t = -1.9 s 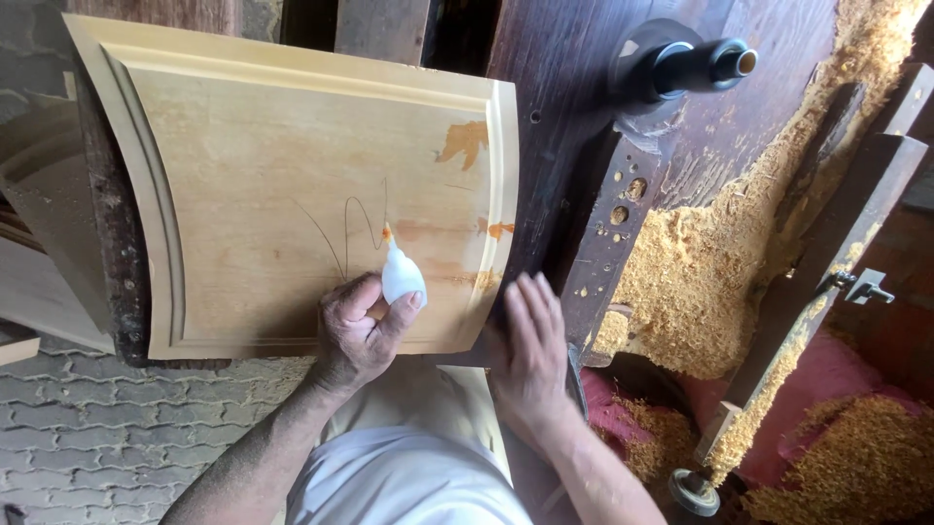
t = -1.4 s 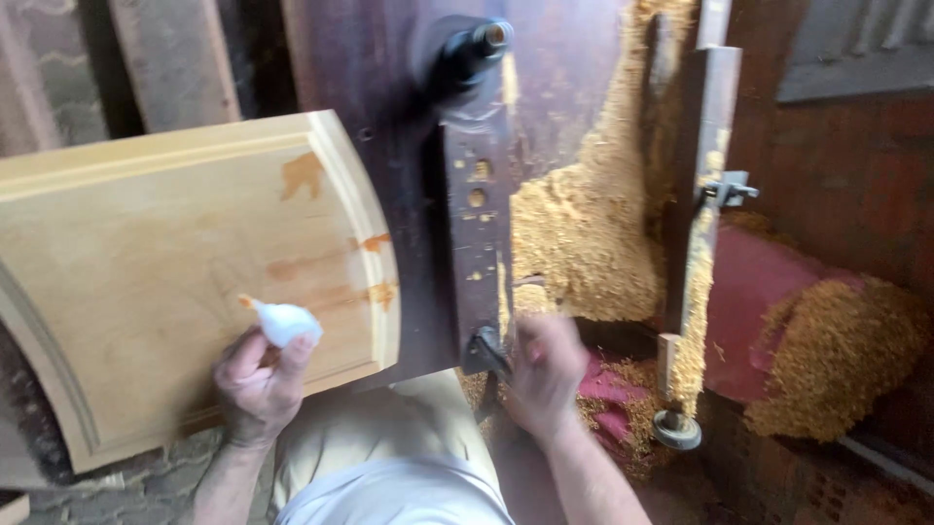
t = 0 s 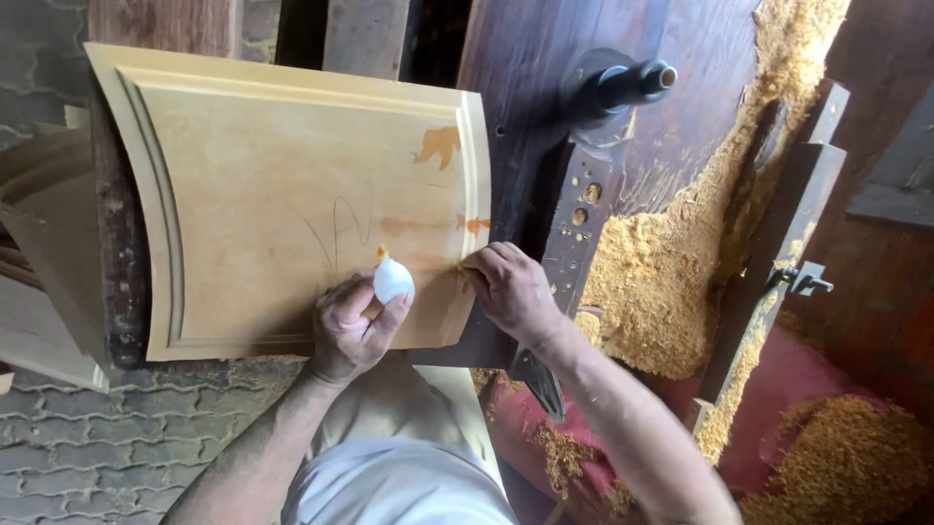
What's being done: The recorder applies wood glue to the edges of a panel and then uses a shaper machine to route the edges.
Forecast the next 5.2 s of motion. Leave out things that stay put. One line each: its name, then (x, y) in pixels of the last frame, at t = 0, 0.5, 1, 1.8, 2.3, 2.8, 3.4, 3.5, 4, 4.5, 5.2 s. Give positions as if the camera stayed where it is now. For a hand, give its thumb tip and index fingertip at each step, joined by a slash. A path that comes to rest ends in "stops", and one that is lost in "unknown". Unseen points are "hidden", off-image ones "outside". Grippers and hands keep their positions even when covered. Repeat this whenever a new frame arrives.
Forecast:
small white glue bottle: (393, 280) (388, 285) (392, 288) (395, 281) (408, 277) (405, 279) (401, 277) (399, 273) (404, 270) (390, 269) (411, 288)
left hand: (406, 293)/(397, 282) (402, 296)/(393, 284) (406, 299)/(399, 289) (411, 296)/(400, 288) (419, 291)/(411, 283) (419, 293)/(412, 285) (411, 290)/(403, 278) (414, 288)/(406, 274) (416, 282)/(409, 271) (406, 278)/(398, 273) (420, 306)/(410, 301)
right hand: (467, 271)/(470, 267) (439, 325)/(471, 261) (423, 354)/(477, 289) (519, 319)/(547, 271) (652, 261)/(650, 268) (501, 237)/(500, 224) (453, 289)/(487, 217) (424, 307)/(455, 227) (444, 300)/(460, 218) (498, 237)/(539, 177) (455, 404)/(455, 390)

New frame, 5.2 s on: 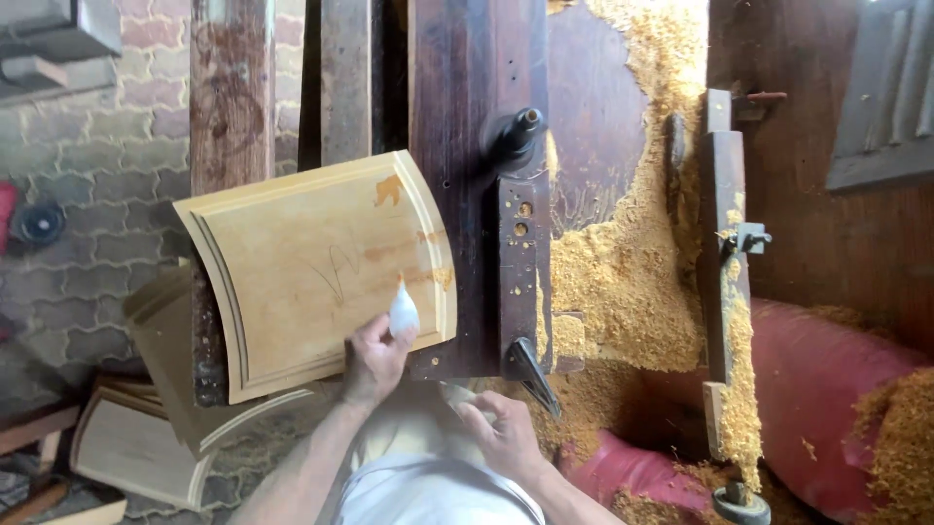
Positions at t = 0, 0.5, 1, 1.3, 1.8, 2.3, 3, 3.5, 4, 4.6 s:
small white glue bottle: (403, 311) (431, 287) (439, 285) (442, 282) (431, 298) (445, 315) (437, 312) (531, 396) (609, 322) (617, 344)
curved light wooden panel: (327, 274) (327, 274) (327, 274) (327, 274) (327, 274) (327, 274) (327, 274) (327, 274) (339, 273) (369, 283)
left hand: (411, 322)/(406, 323) (438, 291)/(434, 308) (446, 281)/(444, 300) (446, 277)/(446, 296) (435, 291)/(436, 310) (449, 309)/(451, 327) (442, 308)/(446, 322) (501, 408)/(507, 369) (369, 219)/(335, 201) (422, 232)/(398, 217)
right hand: (464, 411)/(465, 402) (507, 399)/(511, 388) (523, 363)/(535, 346) (518, 359)/(528, 344) (516, 352)/(525, 338) (513, 352)/(519, 345) (507, 349)/(517, 338) (536, 401)/(551, 378) (604, 314)/(625, 311) (377, 359)/(392, 325)

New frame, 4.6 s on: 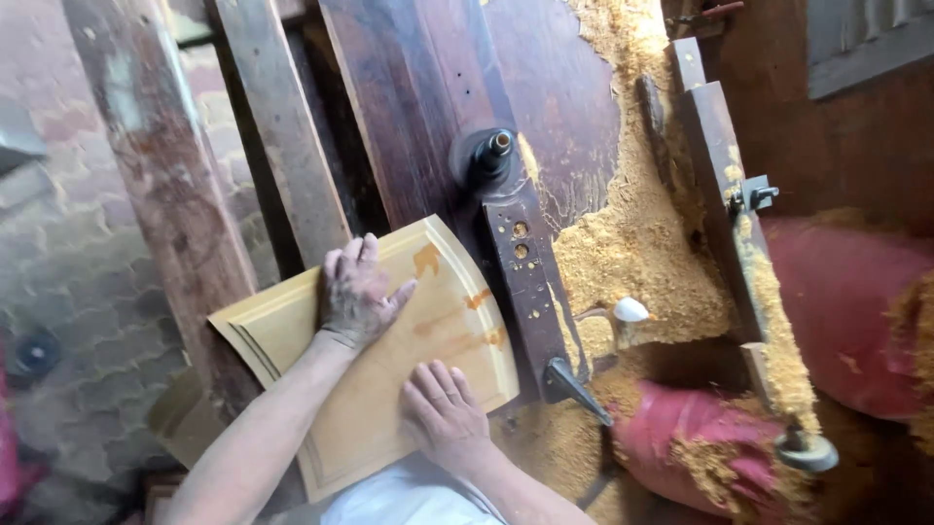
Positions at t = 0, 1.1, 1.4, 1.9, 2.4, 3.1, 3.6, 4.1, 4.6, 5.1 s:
curved light wooden panel: (376, 354) (391, 325) (381, 316) (378, 302) (374, 288) (371, 233) (356, 174) (343, 149) (322, 140) (264, 205)
left hand: (410, 286)/(381, 278) (418, 235)/(392, 233) (419, 229)/(391, 231) (420, 219)/(388, 223) (422, 206)/(390, 209) (394, 145)/(367, 155) (365, 92)/(342, 107) (343, 71)/(320, 88) (306, 56)/(285, 68) (220, 124)/(204, 137)
right hand: (410, 426)/(412, 390) (388, 384)/(406, 340) (381, 377)/(400, 335) (373, 365)/(394, 325) (369, 352)/(391, 314) (385, 290)/(394, 260) (377, 234)/(382, 203) (362, 214)/(372, 171) (347, 197)/(355, 150) (289, 256)/(292, 209)

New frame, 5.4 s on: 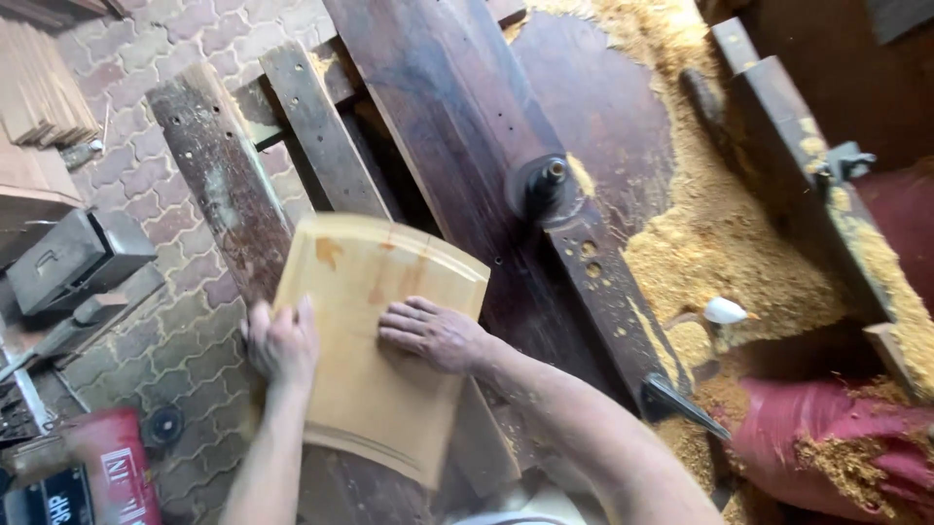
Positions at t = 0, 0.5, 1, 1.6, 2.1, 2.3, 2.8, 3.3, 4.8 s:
curved light wooden panel: (379, 343) (473, 422) (483, 401) (477, 359) (470, 343) (469, 340) (456, 313) (453, 294) (422, 250)
left hand: (309, 302)/(296, 319) (443, 404)/(414, 401) (482, 294)/(455, 292) (476, 263)/(451, 262) (469, 248)/(444, 249) (468, 245)/(436, 253) (446, 427)/(410, 430) (445, 402)/(423, 413) (416, 358)/(391, 377)
right hand: (402, 357)/(385, 325) (506, 443)/(492, 410) (525, 455)/(522, 429) (504, 416)/(508, 393) (501, 401)/(502, 375) (499, 393)/(499, 371) (492, 377)/(487, 353) (471, 391)/(468, 353) (438, 348)/(437, 300)

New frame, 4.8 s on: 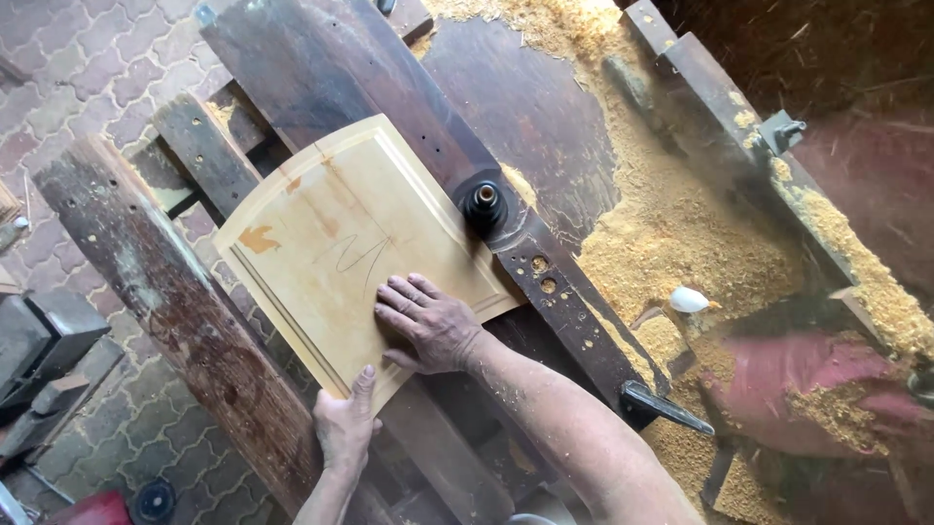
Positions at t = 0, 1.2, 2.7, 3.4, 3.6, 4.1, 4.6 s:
curved light wooden panel: (365, 254) (355, 222) (321, 177) (367, 358) (438, 403) (494, 451) (499, 439)
left hand: (371, 368)/(352, 390) (354, 332)/(341, 350) (320, 291)/(292, 303) (384, 466)/(360, 465) (447, 521)/(435, 517) outside (465, 499)/(421, 506)
right hand: (389, 357)/(381, 305) (373, 317)/(368, 267) (329, 271)/(330, 218) (409, 450)/(397, 391) (488, 511)/(476, 454) outside/(536, 517) outside/(530, 493)

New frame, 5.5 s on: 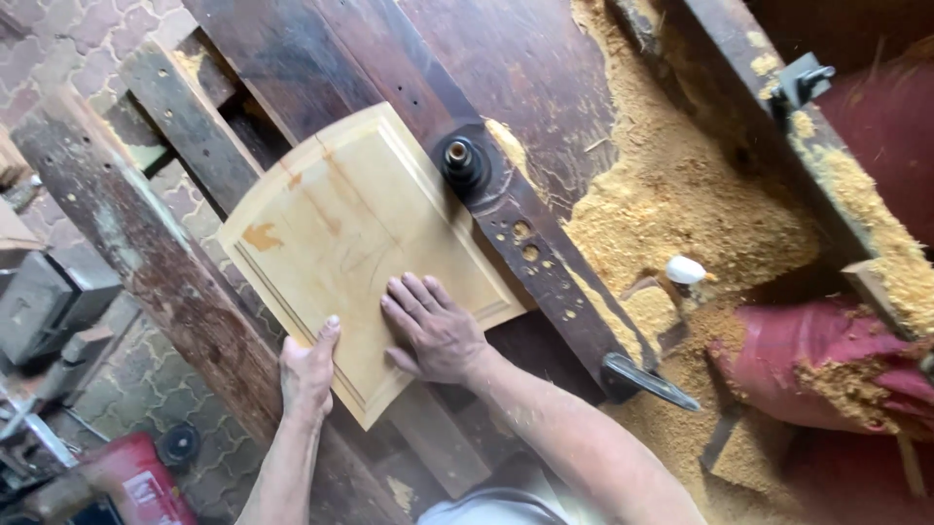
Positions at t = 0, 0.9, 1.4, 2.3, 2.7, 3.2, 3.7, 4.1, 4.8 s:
curved light wooden panel: (371, 254) (251, 171) (253, 293) (440, 422) (413, 387) (408, 369) (397, 350) (392, 339) (387, 319)
left hand: (334, 323)/(324, 326) (229, 238)/(221, 258) (277, 373)/(279, 362) (425, 329)/(398, 323) (414, 290)/(382, 289) (404, 275)/(375, 277) (394, 260)/(370, 267) (395, 247)/(378, 255) (384, 234)/(377, 238)
right hand: (392, 355)/(388, 299) (281, 251)/(270, 199) (297, 338)/(273, 290) (502, 484)/(496, 443) (471, 447)/(465, 395) (460, 431)/(450, 406) (455, 415)/(444, 384) (451, 404)/(440, 370) (443, 387)/(434, 353)

